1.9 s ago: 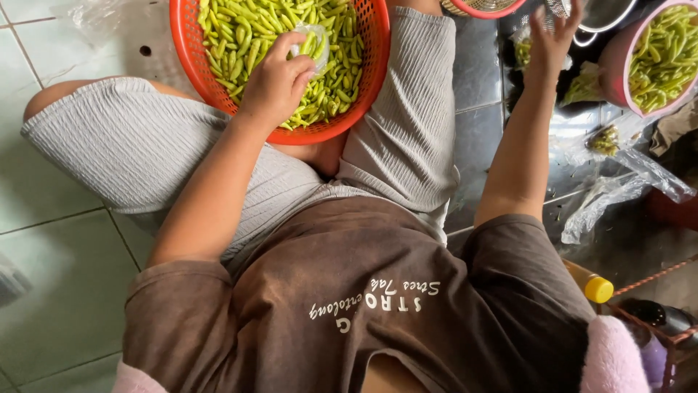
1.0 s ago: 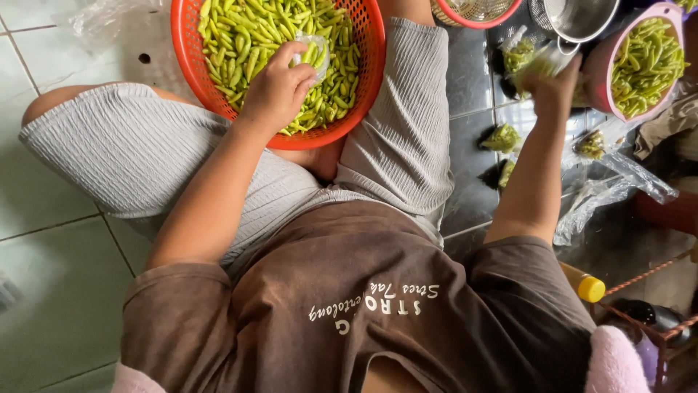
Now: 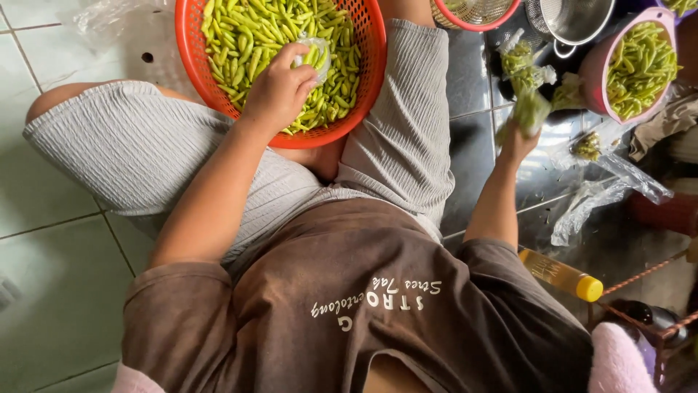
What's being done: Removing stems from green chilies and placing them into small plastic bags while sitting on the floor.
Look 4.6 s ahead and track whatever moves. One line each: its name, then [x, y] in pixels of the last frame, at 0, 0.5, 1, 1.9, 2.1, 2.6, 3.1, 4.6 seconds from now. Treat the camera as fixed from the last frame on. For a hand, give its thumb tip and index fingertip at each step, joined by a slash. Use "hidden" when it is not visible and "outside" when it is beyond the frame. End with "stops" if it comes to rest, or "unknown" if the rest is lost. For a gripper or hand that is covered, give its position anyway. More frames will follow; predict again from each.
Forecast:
small clear plastic bag: [313, 58] [313, 56] [310, 58] [309, 67] [311, 65] [311, 64] [307, 62] [285, 33]
small red-rimmed mesh basket: [476, 10] [475, 11] [482, 97] stops
tied bag of green chilies: [528, 79] [528, 79] [528, 79] [531, 61] [577, 66] [492, 101] [492, 101] hidden
tied bag of green chilies: [516, 57] [516, 57] [516, 57] [555, 61] [563, 62] hidden hidden hidden
pair of tied bags of green chilies: [526, 114] [470, 101] [470, 101] [470, 101] [470, 101] [470, 101] [470, 101] hidden
tied bag of green chilies: [568, 93] [568, 93] [568, 93] [568, 93] [576, 94] [588, 95] [571, 111] [487, 93]
left hand: [312, 81]/[313, 79] [310, 81]/[311, 79] [307, 83]/[308, 80] [309, 89]/[310, 89] [309, 88]/[311, 88] [309, 88]/[313, 86] [314, 82]/[311, 75] [287, 49]/[285, 59]
right hand: [511, 116]/[532, 109] [466, 25]/[483, 19] [526, 100]/[527, 88] [517, 67]/[537, 64] [564, 59]/[593, 58] [563, 88]/[594, 89] [545, 119]/[552, 122] [521, 78]/[553, 62]

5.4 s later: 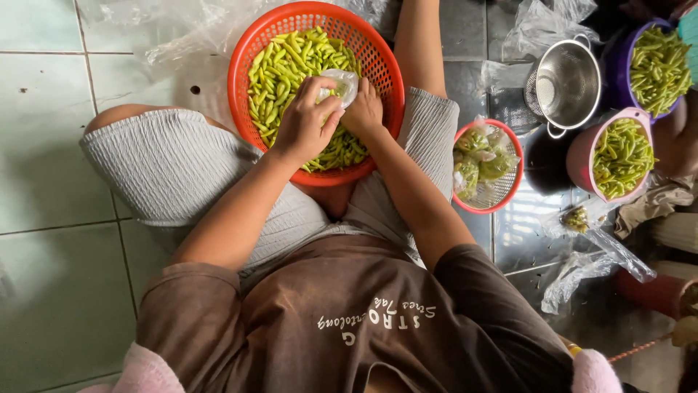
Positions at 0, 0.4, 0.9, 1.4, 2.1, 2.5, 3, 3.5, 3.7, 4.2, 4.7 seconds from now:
small red-rimmed mesh basket: [485, 166] [485, 166] [485, 166] [485, 166] [485, 166] [485, 166] [485, 166] [485, 166] [498, 153] [538, 113] [573, 93]
steel mesh colander with handles: [564, 86] [564, 86] [564, 86] [564, 86] [564, 86] [564, 86] [564, 86] [486, 70] [489, 66] stops
small bunch of green chilies: hidden hidden [361, 94] [361, 80] [355, 97] [357, 94] [352, 90] stops
left hand: [341, 109]/[336, 108] [343, 98]/[336, 101] [332, 96]/[330, 100] [336, 106]/[343, 105] [340, 112]/[342, 122] [349, 115]/[350, 112] [349, 111]/[347, 112] [350, 113]/[348, 115] [350, 115]/[349, 114] [348, 116]/[346, 117] [347, 111]/[345, 108]
right hand: [341, 107]/[353, 83] [347, 125]/[351, 92] [353, 103]/[355, 81] [361, 86]/[361, 64] [359, 109]/[357, 97] [359, 111]/[357, 78] [458, 101]/[475, 87] [461, 83]/[464, 83] [467, 128]/[471, 111] [519, 154]/[520, 139] [466, 96]/[470, 75]

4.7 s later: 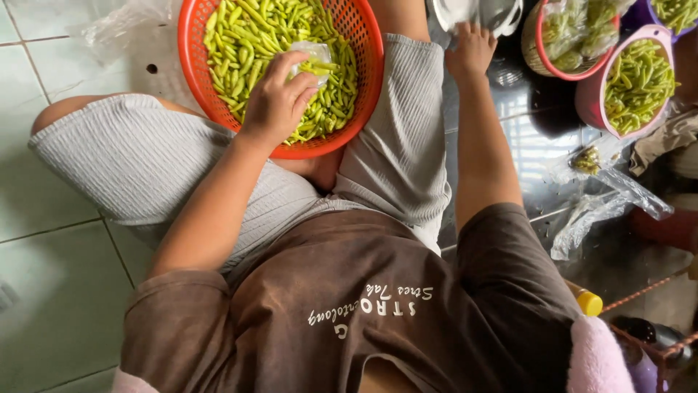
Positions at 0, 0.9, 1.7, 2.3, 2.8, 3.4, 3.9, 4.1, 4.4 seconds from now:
small clear plastic bag: [311, 63] [313, 69] [290, 43] [282, 45] [292, 52] [290, 55] [281, 58] [285, 50] [284, 46]
steel mesh colander with handles: [474, 11] [466, 155] stops
few green chilies: hidden hidden hidden hidden [347, 62] [320, 59] [311, 58] [308, 55] [289, 43]
left hand: [315, 87]/[311, 84] [319, 89]/[312, 91] [298, 62]/[292, 69] [291, 65]/[288, 66] [296, 71]/[296, 75] [300, 78]/[303, 90] [303, 79]/[306, 89] [301, 76]/[305, 83] [297, 63]/[293, 74]
right hand: [455, 52]/[457, 28] [329, 87]/[327, 77] [301, 111]/[300, 78] [315, 109]/[309, 90] [339, 68]/[340, 58] [317, 66]/[311, 56] [310, 60]/[310, 42] [307, 66]/[310, 58] [326, 69]/[330, 52]

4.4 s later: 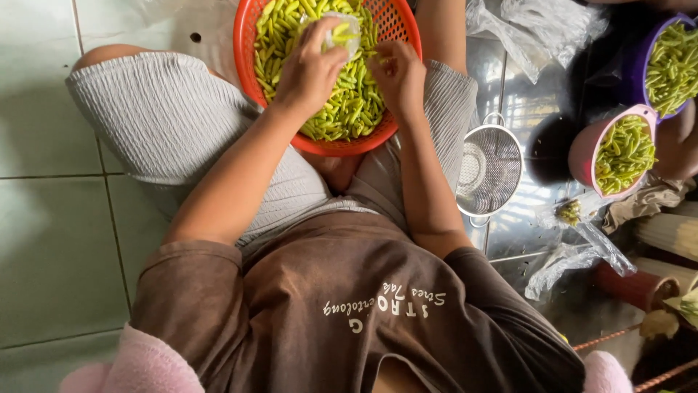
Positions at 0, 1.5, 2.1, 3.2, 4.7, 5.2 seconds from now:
small clear plastic bag: [337, 35] [353, 50] [357, 53] [357, 39] [358, 49] [363, 68]
green chili: hidden [395, 48] [368, 55] hidden hidden hidden
left hand: [344, 53]/[339, 63] [353, 63]/[353, 67] [361, 75]/[357, 81] [359, 60]/[355, 64] [355, 72]/[357, 76] [372, 110]/[366, 51]
right hand: [367, 66]/[375, 51] [387, 68]/[387, 60] [371, 64]/[374, 50] [371, 96]/[370, 77] [378, 62]/[372, 33] [364, 72]/[366, 64]

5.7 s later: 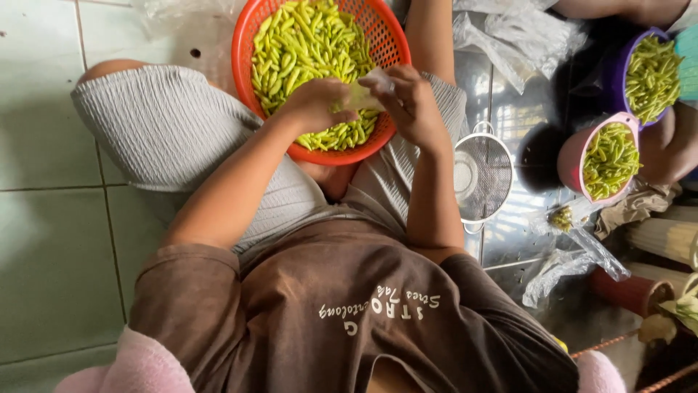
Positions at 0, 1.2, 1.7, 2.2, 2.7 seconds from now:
small clear plastic bag: [360, 94] [371, 101] [338, 96] [355, 65] [318, 45]
left hand: [355, 114]/[345, 105] [362, 115]/[362, 119] [341, 108]/[338, 88] [341, 70]/[343, 81] [324, 66]/[325, 63]
right hand: [372, 89]/[367, 97] [463, 64]/[467, 48] [335, 103]/[347, 85] [353, 80]/[350, 82] [348, 101]/[344, 103]

